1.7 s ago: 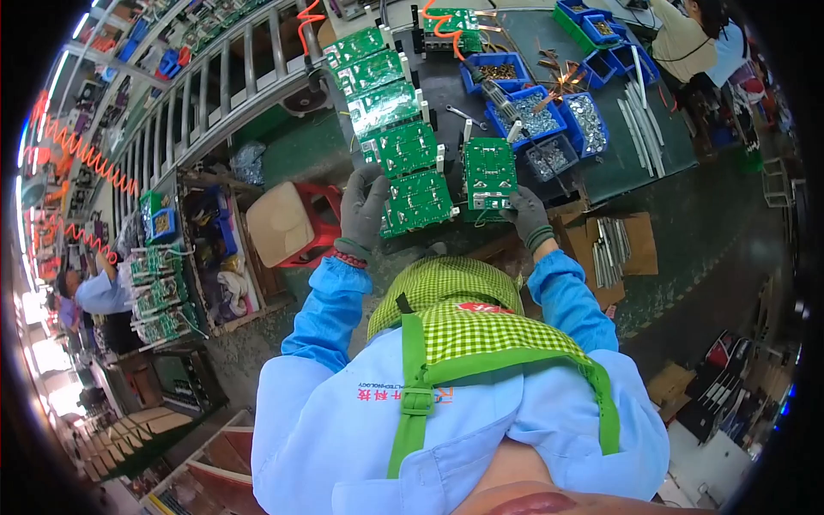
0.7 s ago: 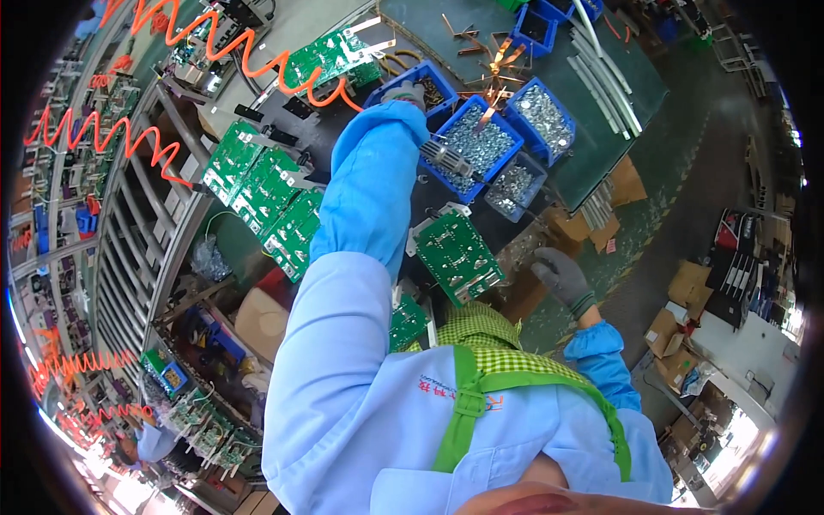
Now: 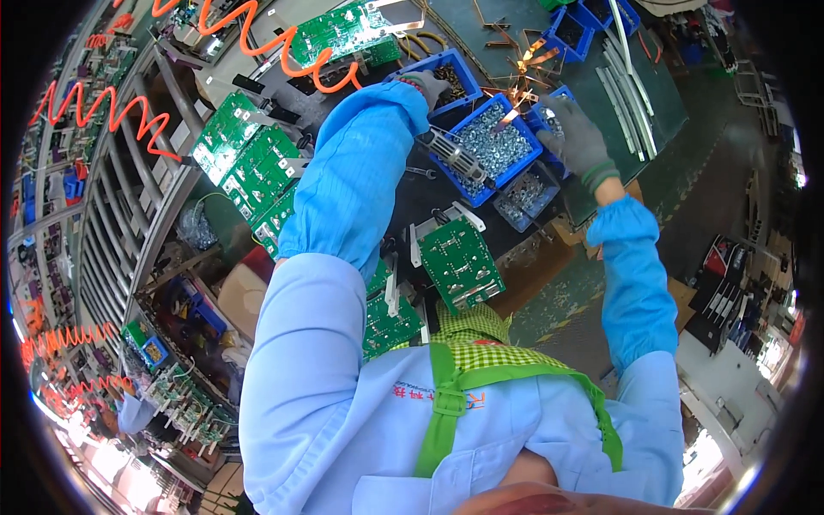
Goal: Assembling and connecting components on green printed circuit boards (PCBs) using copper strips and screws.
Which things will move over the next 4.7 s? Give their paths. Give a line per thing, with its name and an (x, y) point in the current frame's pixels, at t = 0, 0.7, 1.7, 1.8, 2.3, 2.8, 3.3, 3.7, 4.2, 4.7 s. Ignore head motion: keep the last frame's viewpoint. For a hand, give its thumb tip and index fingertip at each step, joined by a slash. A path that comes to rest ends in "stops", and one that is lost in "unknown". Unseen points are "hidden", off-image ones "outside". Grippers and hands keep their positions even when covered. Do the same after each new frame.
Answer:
bunch of bent copper strips: (528, 64) (517, 70) (489, 61) (496, 62) (498, 59) (534, 37) (320, 267) (343, 276) (341, 256) (341, 256)
handful of brass screws: hidden hidden (431, 72) hidden hidden hidden (174, 233) (268, 353) (373, 355) (457, 348)
left hand: (425, 96)/(446, 81) (421, 103)/(439, 91) (439, 84)/(445, 79) (440, 81)/(448, 73) (442, 75)/(445, 72) (414, 72)/(420, 60) (171, 247)/(166, 219) (261, 358)/(265, 353) (407, 376)/(413, 363) (454, 338)/(458, 327)
right hand: (543, 132)/(545, 99) (515, 105)/(494, 76) (495, 68)/(493, 44) (499, 70)/(497, 51) (506, 68)/(504, 52) (527, 41)/(534, 26) (330, 268)/(301, 270) (341, 262)/(322, 252) (349, 267)/(335, 246) (343, 277)/(337, 266)

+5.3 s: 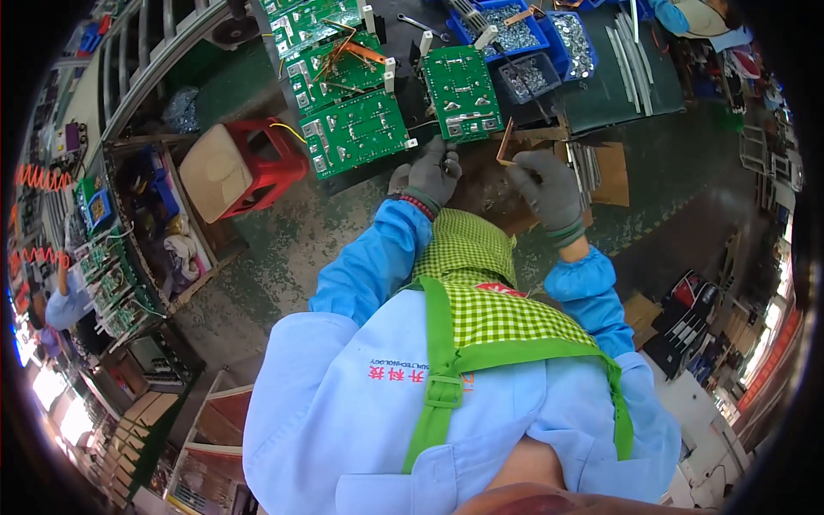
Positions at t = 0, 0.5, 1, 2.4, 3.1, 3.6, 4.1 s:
bent copper strip: (505, 143) (471, 152) (460, 144) (465, 144) (461, 146) (460, 143) (461, 137)
left hand: (441, 140)/(447, 139) (457, 138)/(462, 134) (455, 145)/(463, 137) (465, 138)/(469, 145) (468, 148)/(465, 148) (461, 141)/(463, 146) (462, 141)/(467, 138)
right hand: (518, 168)/(522, 159) (483, 177)/(483, 169) (476, 175)/(473, 167) (527, 43)/(525, 35) (518, 43)/(513, 33) (519, 40)/(518, 35) (465, 131)/(463, 121)

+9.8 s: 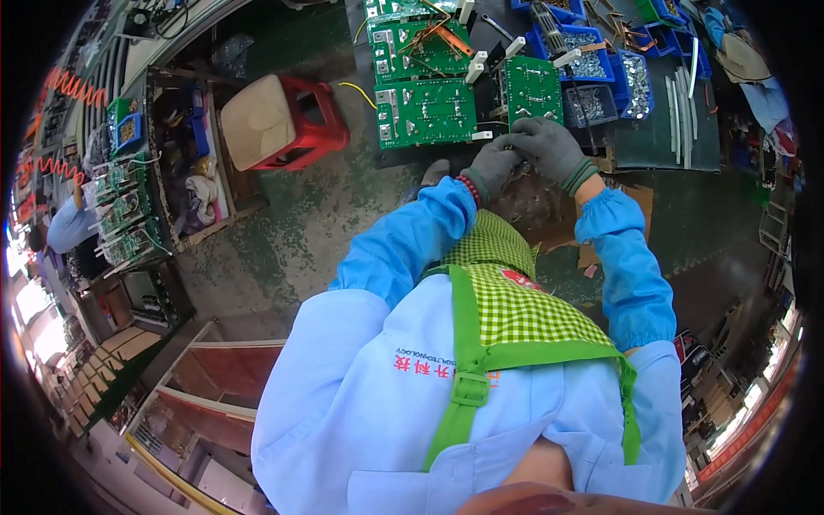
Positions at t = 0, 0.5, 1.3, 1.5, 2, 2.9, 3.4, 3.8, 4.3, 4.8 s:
bent copper strip: hidden (513, 144) hidden hidden hidden (519, 166) (509, 154) stops
bent copper strip: hidden hidden hidden hidden hidden hidden hidden (610, 33) (587, 187) (563, 177)
left hand: (520, 154)/(526, 143) (520, 147)/(522, 143) (522, 148)/(525, 143) (521, 148)/(525, 143) (523, 152)/(528, 146) (514, 156)/(519, 148) (496, 183)/(501, 194) (519, 181)/(525, 184) (546, 165)/(552, 168) (534, 142)/(540, 142)
right hand: (522, 148)/(511, 139) (526, 136)/(524, 129) (524, 139)/(523, 129) (523, 139)/(523, 130) (517, 134)/(528, 128) (544, 133)/(547, 122) (601, 59)/(592, 47) (608, 50)/(606, 41) (592, 184)/(583, 190) (558, 194)/(562, 182)

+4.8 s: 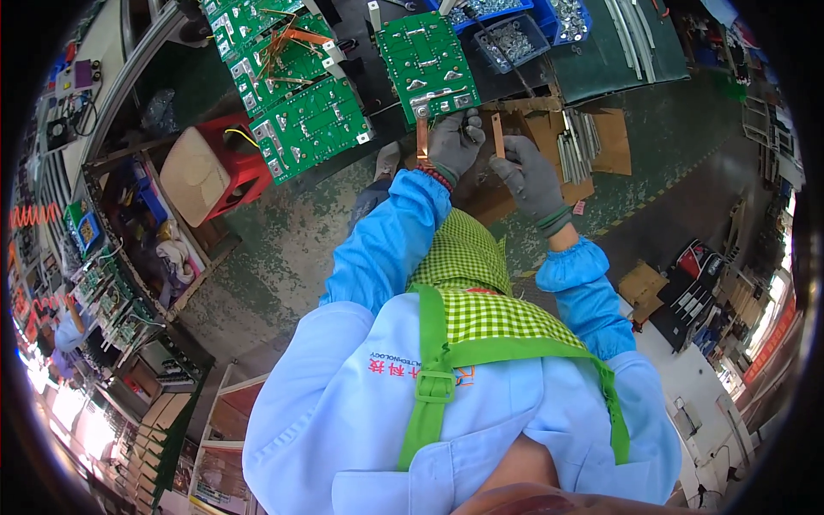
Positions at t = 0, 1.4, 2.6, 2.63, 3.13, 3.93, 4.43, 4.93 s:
bent copper strip: (498, 138) (457, 114) (464, 118) (465, 116) (459, 113) (465, 130) (464, 127) hidden
left hand: (457, 104)/(464, 103) (465, 111)/(477, 115) (465, 111)/(479, 121) (465, 111)/(478, 120) (462, 106)/(477, 120) (466, 105)/(480, 107) stops
right hand: (496, 160)/(500, 143) (476, 151)/(475, 141) (511, 17)/(512, 12) (509, 12)/(508, 7) (491, 1)/outside (470, 95)/(469, 82) stops

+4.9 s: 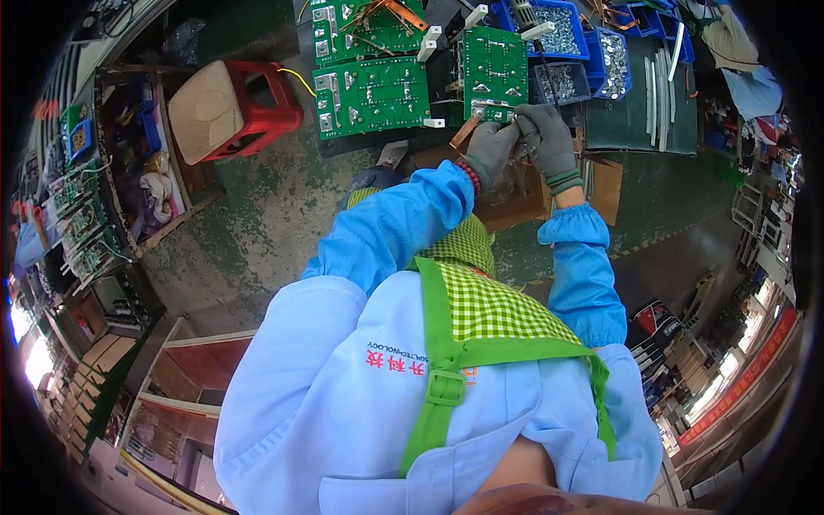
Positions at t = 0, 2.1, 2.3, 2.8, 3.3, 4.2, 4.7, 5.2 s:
left hand: (518, 126)/(524, 132) (516, 135)/(518, 133) (498, 154)/(499, 159) (256, 98)/(273, 96) outside outside outside outside
right hand: (523, 120)/(523, 109) (525, 120)/(542, 106) (543, 129)/(559, 115) outside outside outside outside outside

